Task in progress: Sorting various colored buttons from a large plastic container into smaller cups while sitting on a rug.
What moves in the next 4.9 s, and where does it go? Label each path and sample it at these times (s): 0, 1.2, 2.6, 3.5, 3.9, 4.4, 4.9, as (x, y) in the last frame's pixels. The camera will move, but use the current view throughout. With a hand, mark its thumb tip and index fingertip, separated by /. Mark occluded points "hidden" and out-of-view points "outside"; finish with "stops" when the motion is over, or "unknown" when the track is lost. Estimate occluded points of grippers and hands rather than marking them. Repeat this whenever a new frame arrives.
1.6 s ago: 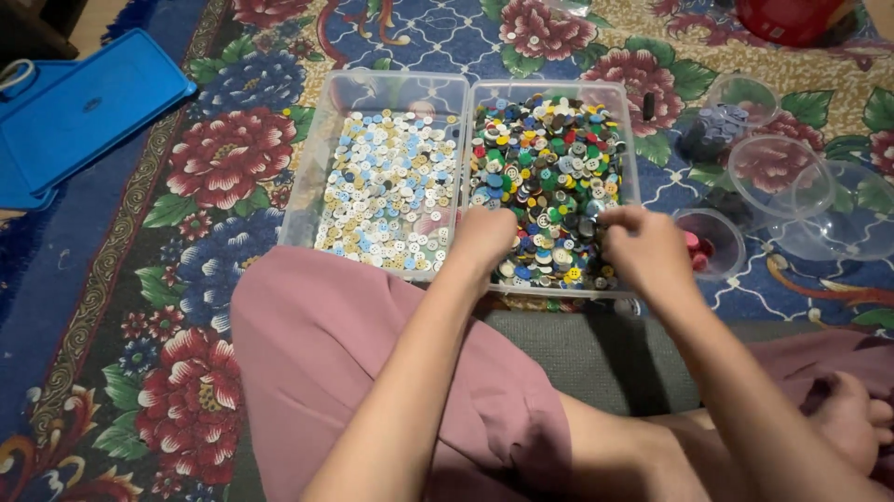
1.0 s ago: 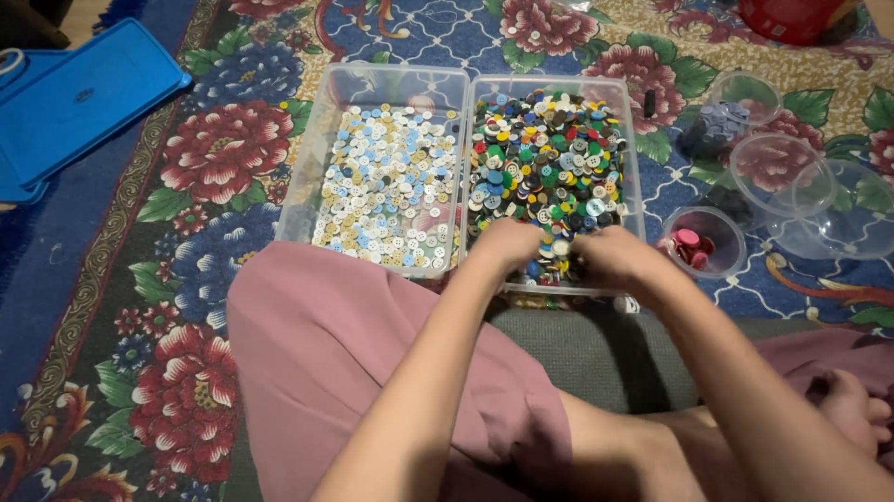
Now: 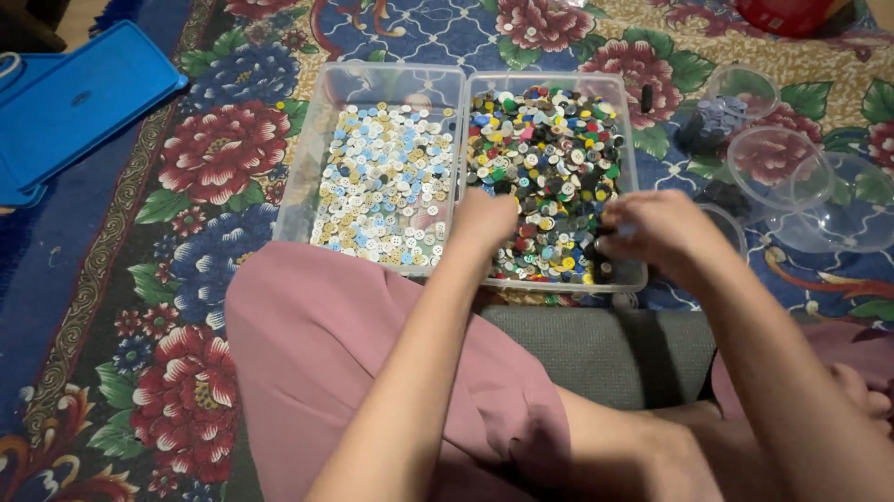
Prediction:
left hand: (507, 213)/(497, 210) (543, 185)/(548, 167) (694, 195)/(717, 186) (543, 255)/(525, 251) (524, 151)/(526, 152) (507, 192)/(504, 172) (515, 194)/(474, 173)
right hand: (619, 210)/(603, 212) (573, 240)/(571, 250) (548, 278)/(568, 288) (570, 240)/(568, 253) (589, 162)/(576, 178) (612, 194)/(604, 178) (574, 198)/(599, 180)

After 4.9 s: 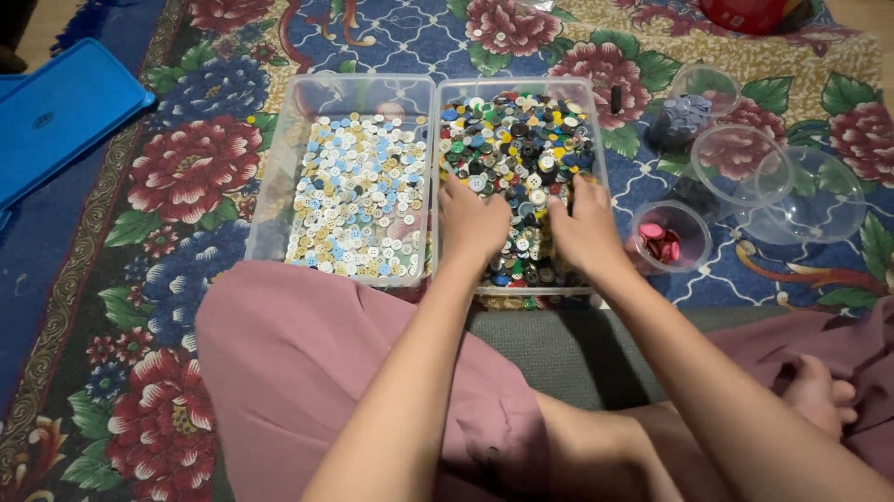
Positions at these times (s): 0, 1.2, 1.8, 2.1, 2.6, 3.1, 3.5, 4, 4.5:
left hand: (492, 198)/(451, 179) (485, 193)/(468, 177) (495, 269)/(467, 245) (511, 251)/(480, 241) (496, 168)/(491, 142) (481, 230)/(482, 205) (495, 257)/(486, 235) (498, 256)/(496, 222) (502, 255)/(473, 242)
right hand: (551, 200)/(576, 180) (584, 188)/(577, 169) (545, 252)/(564, 231) (534, 243)/(546, 251) (592, 138)/(575, 152) (586, 232)/(571, 214) (555, 252)/(562, 218) (550, 256)/(536, 238) (540, 261)/(572, 252)

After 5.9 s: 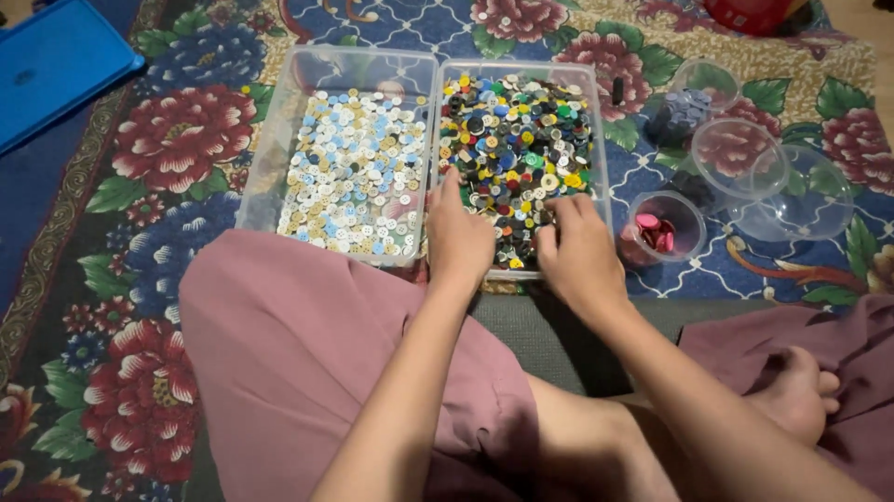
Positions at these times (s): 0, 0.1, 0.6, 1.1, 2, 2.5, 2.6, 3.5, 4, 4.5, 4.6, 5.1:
left hand: (467, 222)/(452, 171) (476, 219)/(449, 169) (532, 238)/(542, 239) (483, 176)/(475, 124) (488, 230)/(482, 211) (485, 184)/(497, 169) (474, 194)/(485, 186) (528, 214)/(505, 198) (544, 231)/(526, 206) (546, 227)/(529, 206) (529, 219)/(526, 206) (522, 201)/(517, 226)
right hand: (551, 230)/(544, 210) (549, 227)/(544, 215) (547, 228)/(547, 240) (544, 225)/(547, 240) (543, 231)/(548, 248) (544, 233)/(550, 249) (545, 231)/(552, 247) (549, 233)/(548, 239) (540, 248)/(544, 210) (566, 211)/(564, 218) (568, 207)/(565, 227) (626, 191)/(595, 205)

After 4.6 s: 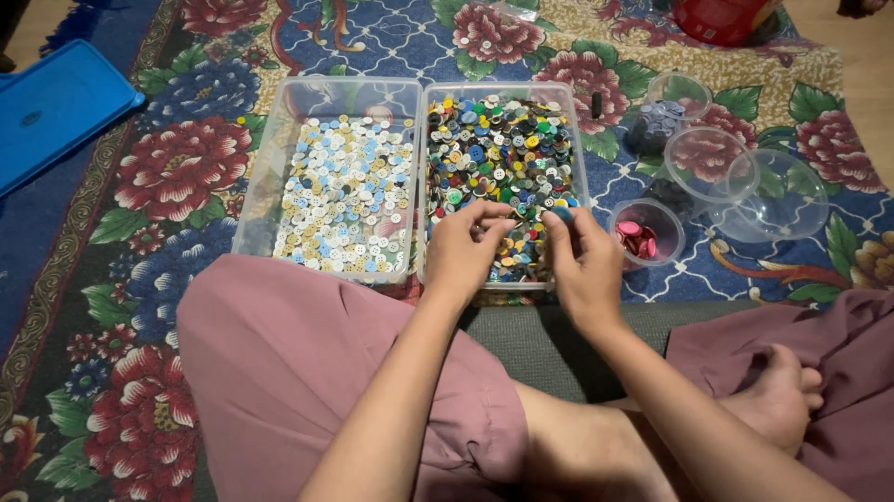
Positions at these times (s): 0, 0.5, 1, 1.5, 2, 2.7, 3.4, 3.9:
small clear cup of pink and red buttons: (647, 234) (647, 234) (647, 234) (644, 236) (627, 245) (635, 239) (632, 125) (614, 142)
left hand: (511, 228)/(509, 216) (502, 210)/(500, 235) (498, 214)/(497, 239) (496, 213)/(490, 243) (493, 212)/(491, 224) (491, 210)/(481, 219) (495, 212)/(484, 220) (481, 206)/(480, 229)
right hand: (546, 214)/(544, 233) (601, 196)/(574, 212) (584, 212)/(591, 209) (654, 263)/(659, 250) (636, 195)/(639, 203) (625, 295)/(638, 281) (623, 165)/(620, 163) (544, 196)/(544, 167)

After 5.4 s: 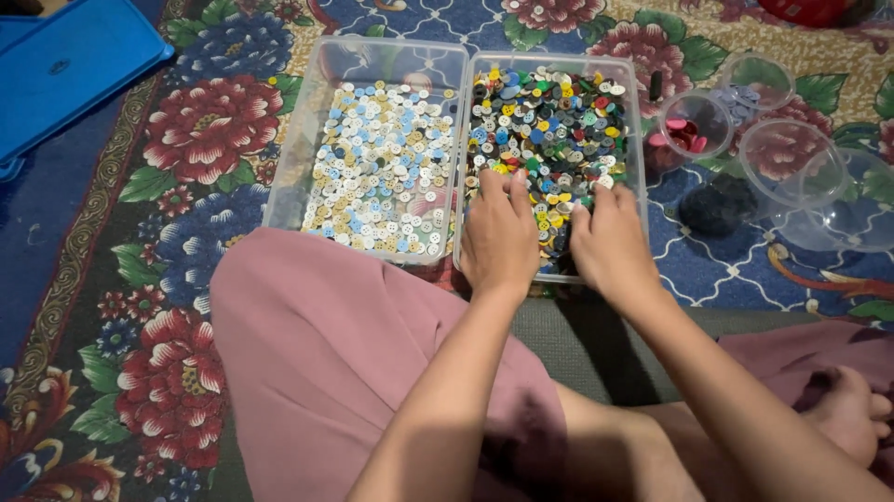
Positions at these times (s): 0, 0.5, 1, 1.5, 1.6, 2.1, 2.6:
left hand: (515, 178)/(511, 194) (501, 204)/(499, 176) (500, 215)/(504, 181) (520, 236)/(495, 219) (510, 227)/(492, 219) (507, 213)/(507, 188) (506, 221)/(509, 176)
right hand: (579, 209)/(597, 190) (582, 145)/(553, 158) (602, 123)/(604, 123) (557, 232)/(583, 245) (549, 222)/(579, 236) (600, 144)/(576, 149) (627, 179)/(615, 154)

